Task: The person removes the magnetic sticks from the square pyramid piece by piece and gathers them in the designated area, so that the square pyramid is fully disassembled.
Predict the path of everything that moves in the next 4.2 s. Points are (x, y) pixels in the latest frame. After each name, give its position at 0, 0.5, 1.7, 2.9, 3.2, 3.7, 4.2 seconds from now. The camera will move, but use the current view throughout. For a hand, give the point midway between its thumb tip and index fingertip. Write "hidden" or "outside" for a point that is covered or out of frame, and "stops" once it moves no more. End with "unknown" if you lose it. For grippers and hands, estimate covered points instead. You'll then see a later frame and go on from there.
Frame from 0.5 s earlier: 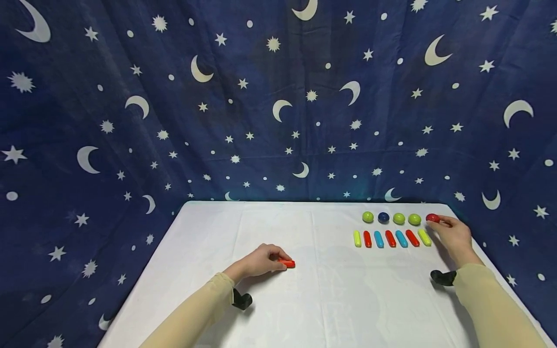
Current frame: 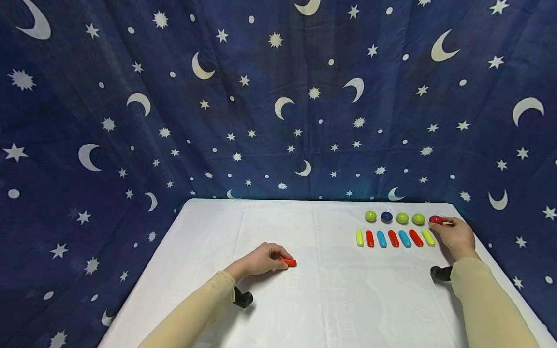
red magnetic stick: (288, 262) (288, 262) (289, 262) (293, 257) (312, 252) (342, 238) hidden
left hand: (292, 266) (292, 265) (292, 265) (297, 262) (315, 255) (345, 241) unknown
right hand: (445, 225) (444, 225) (444, 226) (444, 221) (418, 223) (378, 250) unknown

